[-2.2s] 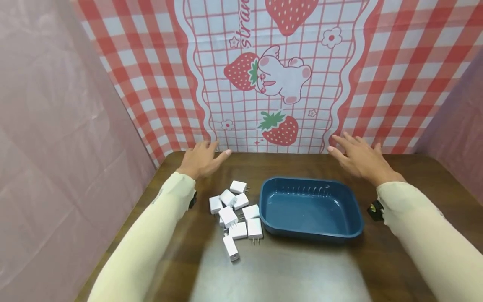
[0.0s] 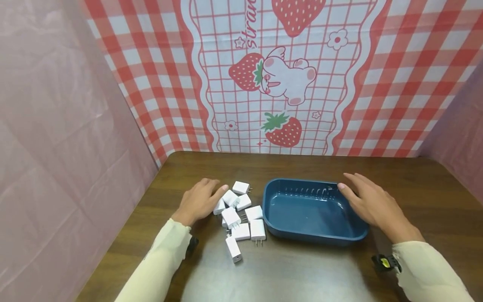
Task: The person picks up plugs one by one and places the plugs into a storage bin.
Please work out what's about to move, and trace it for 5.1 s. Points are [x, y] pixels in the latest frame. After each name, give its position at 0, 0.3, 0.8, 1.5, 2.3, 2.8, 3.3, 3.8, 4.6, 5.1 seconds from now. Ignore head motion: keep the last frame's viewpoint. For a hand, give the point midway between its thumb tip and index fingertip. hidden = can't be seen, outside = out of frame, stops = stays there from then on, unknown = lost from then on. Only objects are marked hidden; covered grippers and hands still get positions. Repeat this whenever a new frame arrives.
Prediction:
white plug: [231, 217] [231, 217] [231, 217] [231, 218] [234, 219] [230, 218] [234, 213] [245, 202] [272, 202] [284, 212]
left hand: [228, 184] [227, 191] [229, 202] [233, 213] [238, 215] [237, 216] [240, 210] [251, 200] [277, 201] [289, 212]
right hand: [344, 180] [348, 190] [351, 205] [346, 211] stops

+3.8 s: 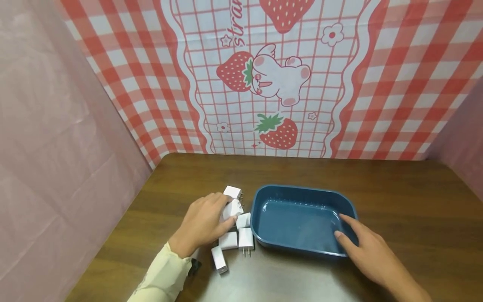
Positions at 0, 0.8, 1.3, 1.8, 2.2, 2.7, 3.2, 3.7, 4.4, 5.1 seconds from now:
white plug: [232, 210] [259, 211] [272, 222] [275, 231] [277, 230] [277, 234] stops
left hand: [239, 208] [265, 210] [278, 221] [278, 232] [279, 232] [281, 232] [286, 220] [280, 213] [260, 206] [236, 206]

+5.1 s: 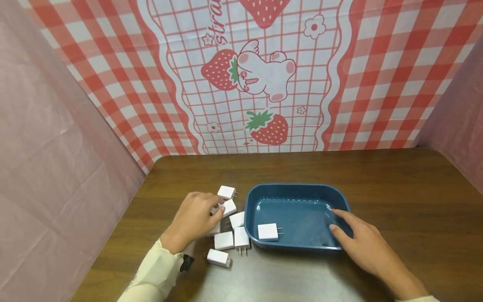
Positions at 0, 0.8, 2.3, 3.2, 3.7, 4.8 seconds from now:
white plug: [214, 205] [214, 205] [214, 202] [234, 198] [241, 199] [267, 202]
left hand: [228, 206] [214, 209] [218, 202] [235, 200] [243, 199] [269, 202]

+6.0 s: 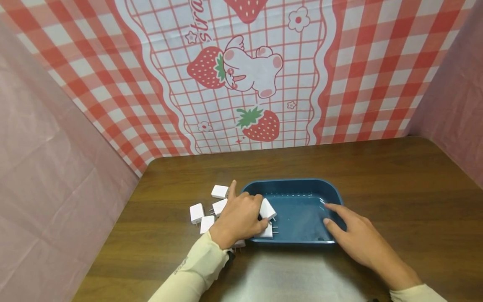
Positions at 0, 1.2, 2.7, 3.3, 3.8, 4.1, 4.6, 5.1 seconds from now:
left hand: [267, 211] [263, 202] [210, 203] [210, 214] [207, 212] [203, 211] stops

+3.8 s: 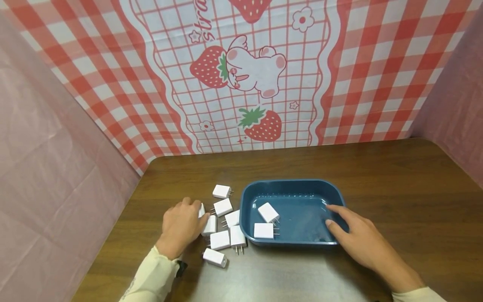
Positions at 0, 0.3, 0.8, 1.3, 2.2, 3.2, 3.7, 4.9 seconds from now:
white plug: [202, 211] [200, 209] [199, 210] [199, 211] [199, 206] [226, 200] [239, 200] [276, 214]
left hand: [208, 211] [204, 210] [203, 210] [202, 210] [205, 204] [234, 198] [247, 197] [282, 212]

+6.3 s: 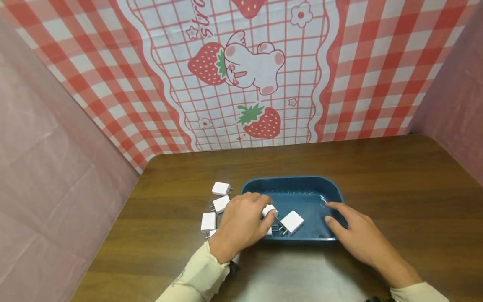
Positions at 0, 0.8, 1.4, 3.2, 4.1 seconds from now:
left hand: [277, 206] [229, 202] [217, 215] [213, 216] [217, 208]

